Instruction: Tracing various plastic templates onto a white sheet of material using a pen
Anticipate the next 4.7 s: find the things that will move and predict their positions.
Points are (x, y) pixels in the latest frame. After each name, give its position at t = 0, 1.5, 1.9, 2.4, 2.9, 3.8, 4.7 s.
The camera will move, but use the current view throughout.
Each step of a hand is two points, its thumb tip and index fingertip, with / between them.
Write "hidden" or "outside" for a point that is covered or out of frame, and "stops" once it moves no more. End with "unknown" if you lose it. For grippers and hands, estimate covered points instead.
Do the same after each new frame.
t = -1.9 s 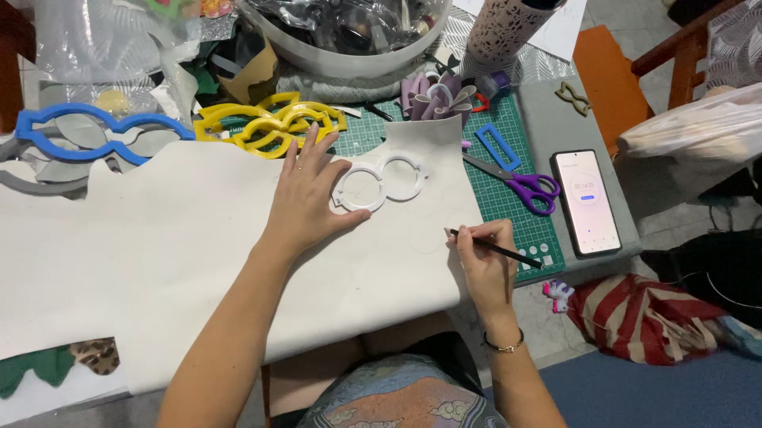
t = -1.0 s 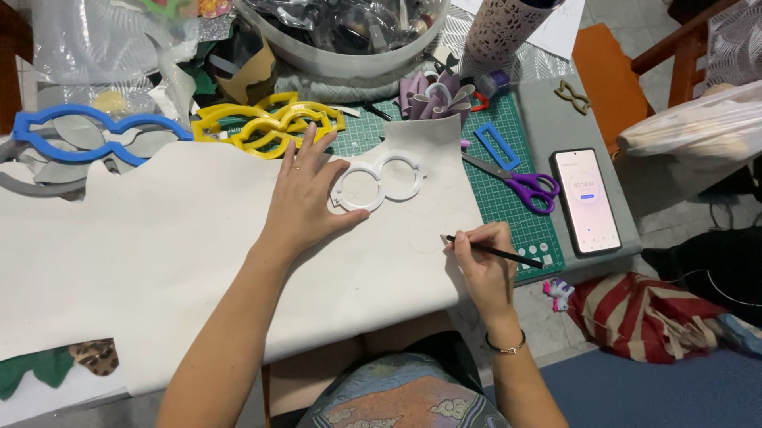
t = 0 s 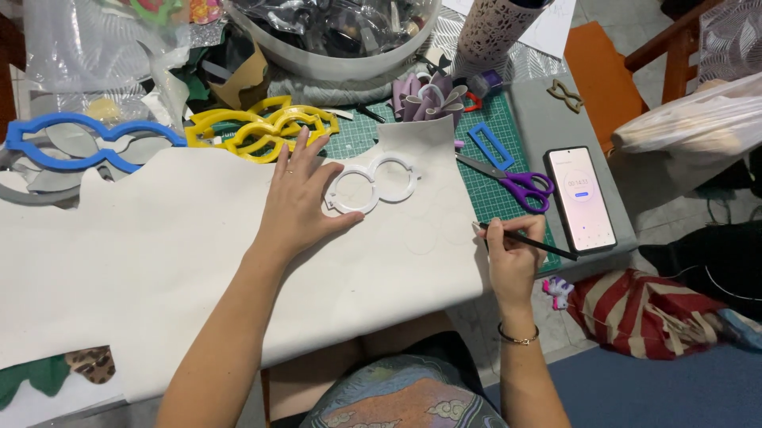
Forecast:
white double-ring plastic template: (374, 185) (374, 183) (374, 182) (373, 181) (375, 182) (326, 134) (301, 188)
black pencil: (526, 240) (480, 251) (454, 240) (451, 242) (452, 246) (471, 248) (497, 240)
left hand: (366, 219)/(340, 170) (367, 216)/(341, 167) (368, 215)/(341, 167) (368, 214)/(342, 166) (369, 214)/(342, 166) (322, 170)/(292, 119) (286, 233)/(261, 169)
right hand: (497, 220)/(507, 233) (445, 230)/(459, 242) (419, 229)/(432, 236) (416, 228)/(431, 235) (417, 234)/(431, 241) (436, 232)/(450, 241) (491, 219)/(484, 213)

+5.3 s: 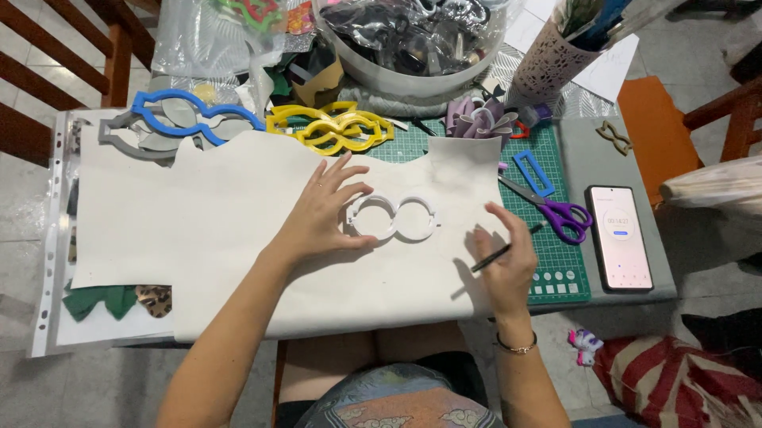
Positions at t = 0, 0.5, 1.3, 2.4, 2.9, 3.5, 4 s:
white double-ring plastic template: (394, 219) (354, 162) (396, 224) stops
black pencil: (507, 247) (551, 254) (481, 243) (482, 247) (482, 246) (481, 247) (494, 250)
left hand: (377, 246)/(371, 194) (335, 199)/(322, 149) (380, 253)/(372, 201) (384, 258)/(375, 205) (386, 258)/(376, 205) stops
right hand: (476, 229)/(491, 206) (551, 235)/(548, 228) (439, 238)/(447, 213) (440, 242)/(443, 223) (442, 241)/(444, 222) (443, 240)/(444, 222) (485, 234)/(465, 219)

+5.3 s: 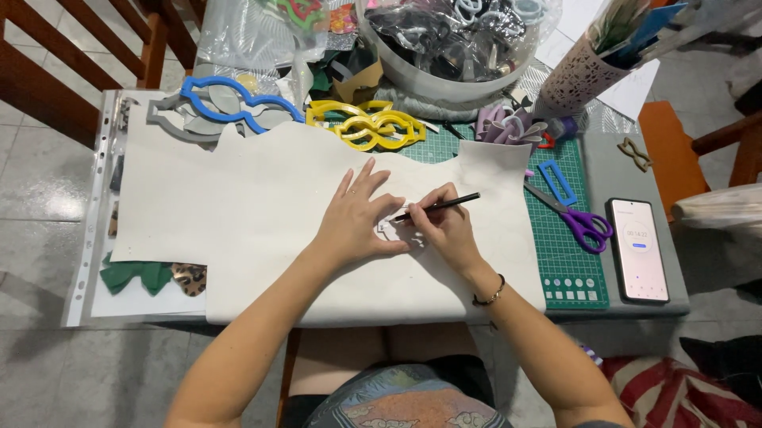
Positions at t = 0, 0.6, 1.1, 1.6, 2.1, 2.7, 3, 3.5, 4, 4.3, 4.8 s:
black pencil: (436, 207) (437, 209) (454, 226) (476, 220) (472, 218) (476, 209) (489, 222) (498, 224) (443, 219) (434, 218) (434, 217)
right hand: (408, 209)/(423, 207) (413, 204)/(426, 205) (436, 217)/(446, 221) (453, 211)/(465, 215) (449, 212)/(462, 215) (456, 202)/(468, 204) (470, 210)/(482, 216) (480, 214)/(492, 219) (417, 216)/(431, 217) (406, 218)/(422, 216) (406, 217)/(422, 216)

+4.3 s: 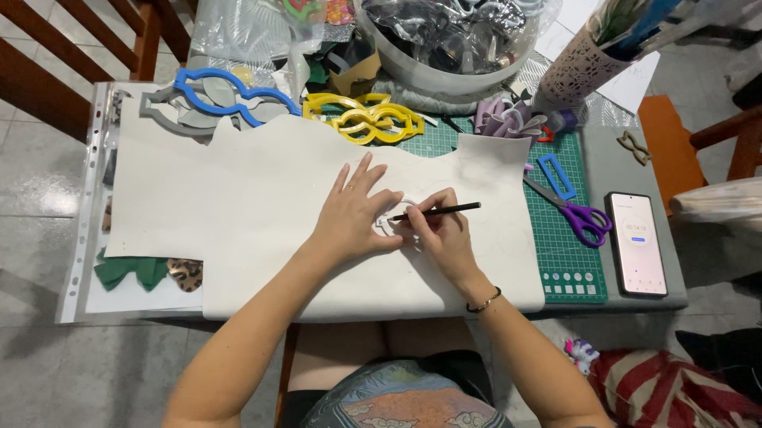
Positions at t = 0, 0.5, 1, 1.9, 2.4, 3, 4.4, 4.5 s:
black pencil: (435, 212) (434, 211) (436, 207) (436, 173) (473, 197) (475, 204) (518, 154) (526, 160)
right hand: (406, 212)/(422, 210) (406, 211)/(422, 210) (408, 210)/(423, 207) (420, 188)/(427, 181) (451, 196)/(461, 196) (450, 202)/(463, 204) (498, 155)/(504, 150) (513, 156)/(518, 148)

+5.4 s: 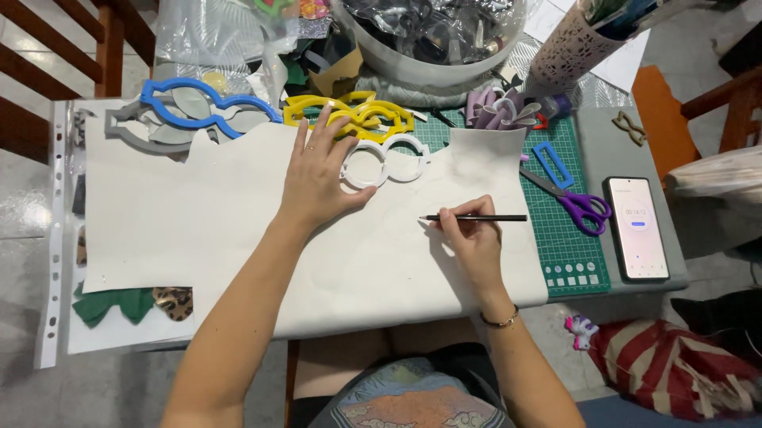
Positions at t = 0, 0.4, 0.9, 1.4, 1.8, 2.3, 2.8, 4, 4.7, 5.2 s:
black pencil: (474, 218) (470, 219) (474, 218) (477, 219) (470, 220) (475, 219) (514, 213) (513, 218) (523, 216) (431, 208)
right hand: (442, 212)/(454, 214) (438, 214)/(451, 216) (444, 211)/(457, 214) (447, 211)/(460, 216) (438, 215)/(452, 218) (442, 213)/(457, 217) (486, 202)/(501, 208) (484, 210)/(495, 215) (497, 204)/(508, 211) (398, 206)/(411, 207)

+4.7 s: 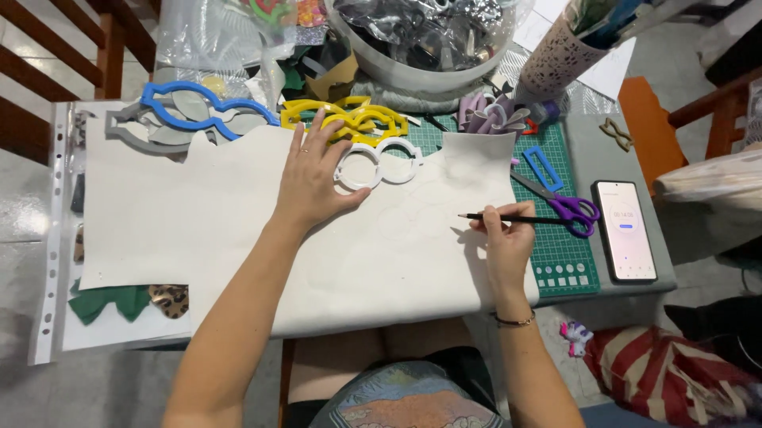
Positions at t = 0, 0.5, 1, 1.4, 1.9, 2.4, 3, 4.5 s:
white double-ring plastic template: (377, 165) (378, 165) (379, 164) (377, 163) (378, 164) (345, 122) (340, 117) (340, 117)
black pencil: (516, 219) (425, 211) (424, 212) (427, 213) (429, 214) (491, 258) (654, 153) (456, 311)
small bronze bow-shaped template: (616, 134) (616, 134) (616, 134) (616, 134) (616, 134) (616, 134) (616, 134) (407, 307)
left hand: (373, 190)/(350, 146) (374, 189)/(350, 146) (375, 187)/(352, 144) (374, 187)/(351, 144) (374, 187)/(352, 144) (340, 145)/(316, 111) (361, 216)/(354, 169) (406, 329)/(396, 295)
right hand: (490, 208)/(501, 215) (393, 209)/(406, 211) (394, 210)/(407, 211) (398, 211)/(410, 213) (400, 211)/(412, 213) (462, 240)/(480, 235) (629, 140)/(648, 117) (421, 306)/(421, 301)

